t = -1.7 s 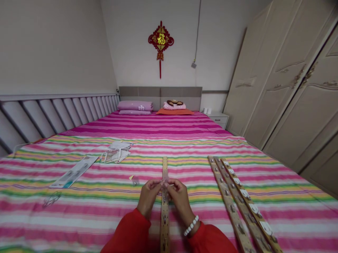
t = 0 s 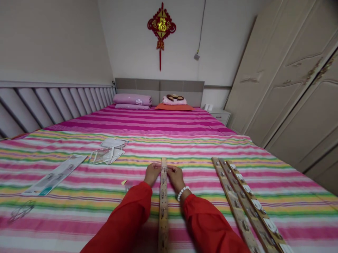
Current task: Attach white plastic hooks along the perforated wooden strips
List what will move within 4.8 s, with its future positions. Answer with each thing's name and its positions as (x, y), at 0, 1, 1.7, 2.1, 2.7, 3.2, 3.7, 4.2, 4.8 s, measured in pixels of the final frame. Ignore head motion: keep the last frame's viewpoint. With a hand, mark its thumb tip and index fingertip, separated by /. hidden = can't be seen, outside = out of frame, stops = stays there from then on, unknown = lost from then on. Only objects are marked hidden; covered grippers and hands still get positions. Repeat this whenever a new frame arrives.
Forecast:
perforated wooden strip: (164, 204) (164, 204) (164, 204) (164, 204) (164, 212) (165, 220) (165, 218) stops
clear adhesive hook: (164, 167) (163, 170) (164, 170) (166, 180) stops
clear adhesive hook: (128, 187) (128, 187) (128, 187) (128, 187) (128, 187) (128, 187) (127, 189) (132, 201) (165, 222)
left hand: (164, 168)/(161, 167) (163, 171)/(165, 167) (164, 171)/(164, 167) (162, 168)/(161, 173) (164, 187)/(164, 195) (161, 205)/(161, 210) (131, 187)/(127, 191) (138, 207)/(136, 205) (171, 245)/(171, 239)
right hand: (166, 169)/(164, 166) (165, 171)/(159, 167) (165, 169)/(161, 169) (170, 172)/(169, 177) (168, 187)/(169, 197) (169, 208)/(171, 222) (170, 208)/(168, 212) (174, 208)/(172, 206) (170, 228)/(170, 224)

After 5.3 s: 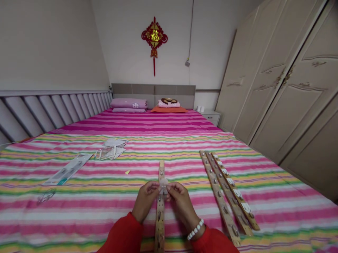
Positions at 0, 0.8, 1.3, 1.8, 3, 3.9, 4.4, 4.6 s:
clear adhesive hook: (164, 186) (162, 162) stops
left hand: (162, 187)/(160, 186) (161, 163)/(160, 161) (161, 164)/(160, 163) (161, 166)/(159, 164) (161, 168)/(158, 166) (161, 165)/(158, 166) (157, 177)/(154, 175) (154, 195)/(152, 191)
right hand: (167, 185)/(167, 186) (165, 162)/(165, 161) (164, 164)/(164, 164) (164, 164)/(164, 163) (164, 166)/(160, 164) (165, 166)/(164, 161) unknown

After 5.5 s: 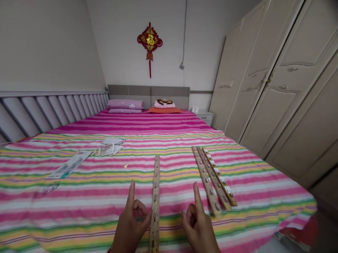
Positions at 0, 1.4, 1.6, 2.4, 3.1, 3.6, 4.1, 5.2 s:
perforated wooden strip: (156, 200) hidden hidden (164, 197) (143, 179) (137, 174) (136, 177) (131, 184)
left hand: (149, 206)/(130, 181) (131, 166)/(130, 167) unknown

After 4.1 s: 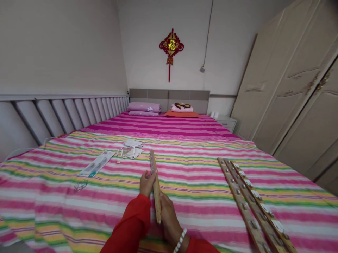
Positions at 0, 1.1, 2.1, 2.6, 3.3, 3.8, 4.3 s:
perforated wooden strip: (156, 185) (153, 192) (166, 190) (166, 187) stops
perforated wooden strip: (241, 203) (241, 203) (241, 203) (241, 203) (241, 203) (220, 192) (169, 175)
left hand: (154, 170)/(149, 170) (148, 158)/(147, 165) (156, 181)/(157, 177) (155, 182)/(157, 177) (162, 207)/(160, 203) (180, 207)/(183, 203) (174, 188)/(167, 178)
right hand: (159, 191)/(153, 194) (160, 210)/(156, 203) (168, 197)/(164, 204) (202, 231)/(196, 241) (264, 240)/(259, 244) (231, 220)/(229, 223) (174, 192)/(171, 198)

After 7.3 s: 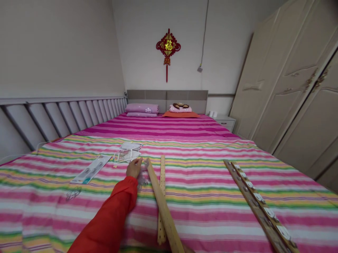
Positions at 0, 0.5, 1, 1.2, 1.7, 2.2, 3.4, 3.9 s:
perforated wooden strip: (162, 204) (167, 203) (174, 202) (173, 202) (171, 200) (169, 198) stops
perforated wooden strip: (251, 204) (251, 204) (251, 204) (251, 204) (251, 204) (251, 204) (212, 191) (163, 181)
left hand: (141, 158)/(141, 161) (141, 161)/(143, 164) (153, 168)/(154, 164) (165, 187)/(166, 181) (173, 200)/(173, 186) (171, 200)/(173, 187) (175, 199)/(173, 187) (172, 189)/(166, 181)

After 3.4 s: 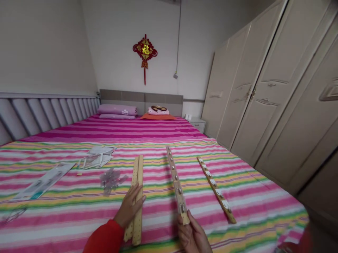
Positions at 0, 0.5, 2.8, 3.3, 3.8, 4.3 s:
perforated wooden strip: (176, 183) (133, 181) (135, 200) (142, 198) (149, 196) (146, 194)
left hand: (144, 196)/(143, 186) (140, 187)/(136, 181) (116, 158)/(117, 160) (120, 166)/(118, 161) (135, 188)/(137, 182) (139, 191)/(142, 184)
right hand: (187, 210)/(183, 215) (137, 203)/(137, 207) unknown

